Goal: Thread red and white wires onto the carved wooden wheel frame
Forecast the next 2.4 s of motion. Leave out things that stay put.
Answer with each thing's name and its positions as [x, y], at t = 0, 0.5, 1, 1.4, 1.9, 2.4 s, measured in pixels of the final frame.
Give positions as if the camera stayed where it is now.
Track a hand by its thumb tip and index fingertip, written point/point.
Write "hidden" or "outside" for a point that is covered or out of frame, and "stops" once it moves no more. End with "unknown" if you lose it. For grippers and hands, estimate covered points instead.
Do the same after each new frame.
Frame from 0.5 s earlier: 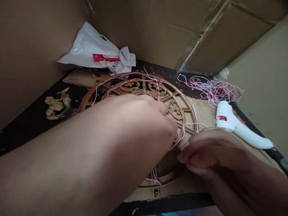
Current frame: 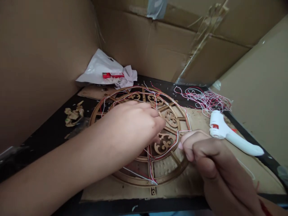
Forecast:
red and white wire strand: [174, 145] [175, 147] [169, 153] [177, 147] [179, 144] [179, 144]
right hand: [193, 159]/[194, 169] [179, 152]/[181, 159] [174, 151]/[170, 156] [172, 163]/[180, 166] [175, 183]/[184, 186] [159, 183]/[151, 183]

